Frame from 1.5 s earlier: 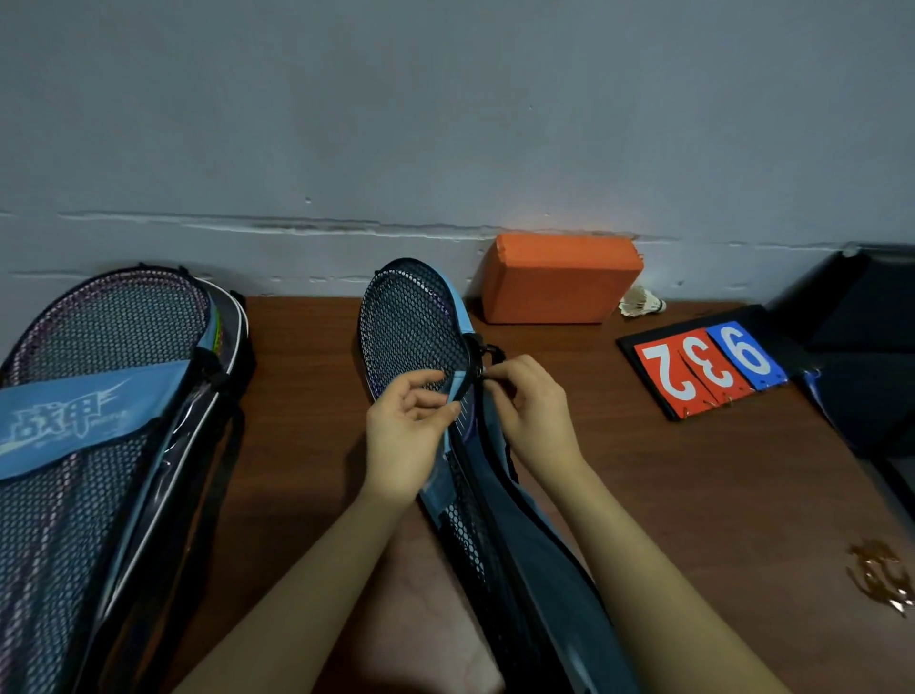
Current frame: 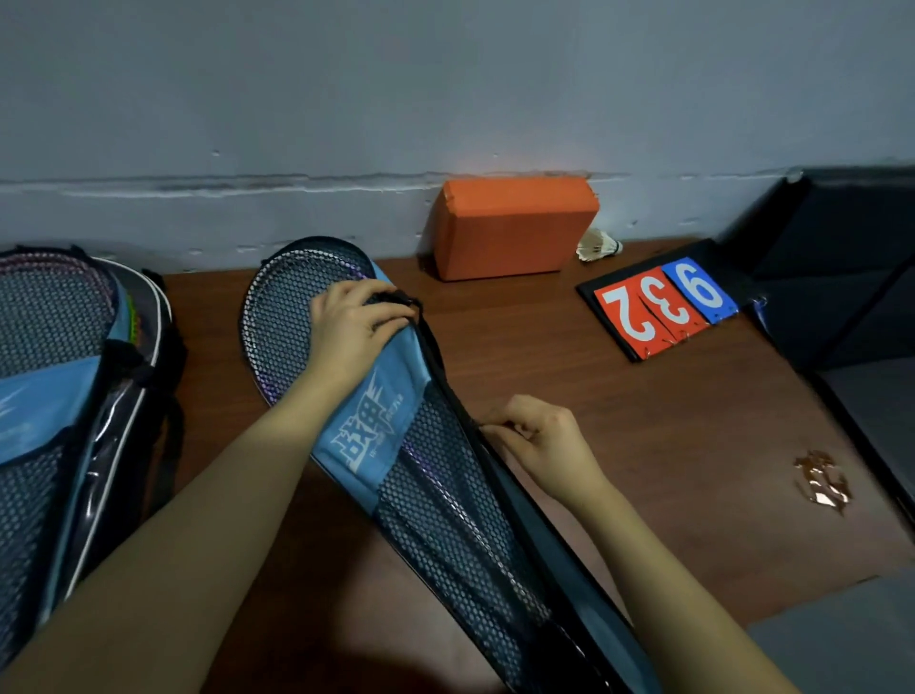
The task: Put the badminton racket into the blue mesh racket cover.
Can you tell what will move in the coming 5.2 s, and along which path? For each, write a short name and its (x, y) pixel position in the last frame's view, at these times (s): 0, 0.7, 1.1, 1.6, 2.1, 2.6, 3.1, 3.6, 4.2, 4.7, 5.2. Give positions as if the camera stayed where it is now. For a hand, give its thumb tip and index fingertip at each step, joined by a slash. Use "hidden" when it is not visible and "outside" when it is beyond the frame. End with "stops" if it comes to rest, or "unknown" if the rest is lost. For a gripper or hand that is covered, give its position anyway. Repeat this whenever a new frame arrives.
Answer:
blue mesh racket cover with rackets: (426, 479) (447, 487) (468, 504) (453, 477) (500, 523) (493, 490) (446, 451) (402, 445) (379, 449) (414, 553) outside
left hand: (406, 316)/(410, 312) (443, 383)/(452, 381) (507, 453)/(513, 425) (490, 420)/(484, 420) (598, 530)/(596, 523) (613, 495)/(606, 486) (489, 503)/(431, 471) (451, 519)/(416, 474) (405, 510)/(353, 464) (365, 552)/(345, 506) outside/(86, 644)
right hand: (484, 424)/(486, 427) (527, 469)/(522, 473) (555, 492)/(551, 496) (607, 522)/(611, 535) (669, 566)/(661, 568) (699, 587)/(703, 590) (581, 469)/(577, 429) (499, 446)/(475, 413) (438, 443)/(422, 412) (460, 513)/(445, 474) (305, 638)/(289, 579)

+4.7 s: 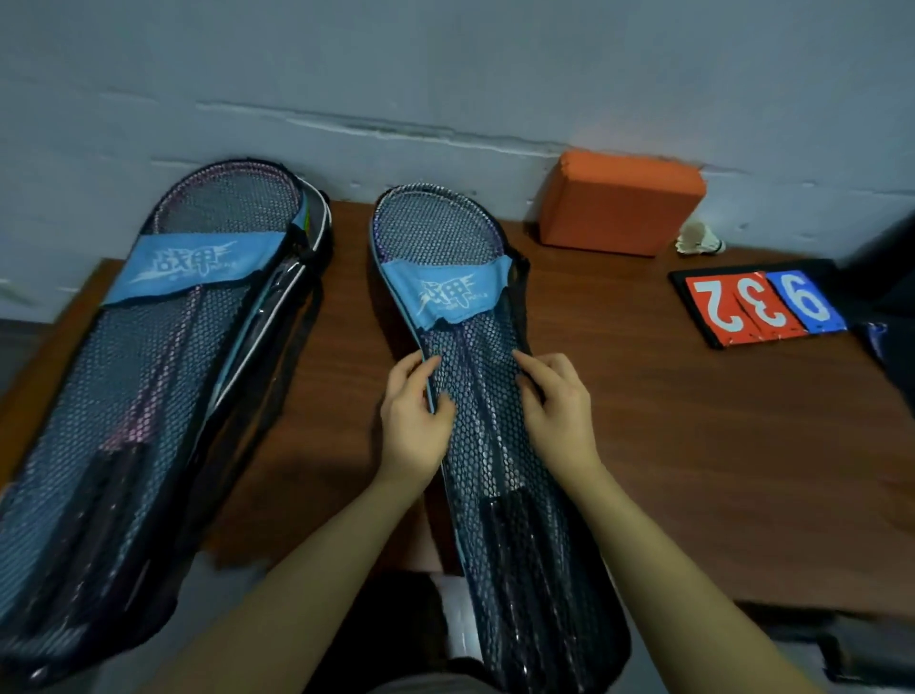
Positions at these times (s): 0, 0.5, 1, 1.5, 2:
blue mesh racket cover with rackets: (479, 401) (363, 408) (122, 347) (99, 357) (145, 372)
left hand: (442, 388)/(436, 351) (297, 357)/(296, 309) (51, 281)/(58, 245) (64, 315)/(72, 282) (83, 359)/(88, 333)
right hand: (523, 378)/(517, 346) (414, 350)/(412, 314) (158, 274)/(170, 246) (136, 312)/(150, 293) (184, 378)/(209, 354)

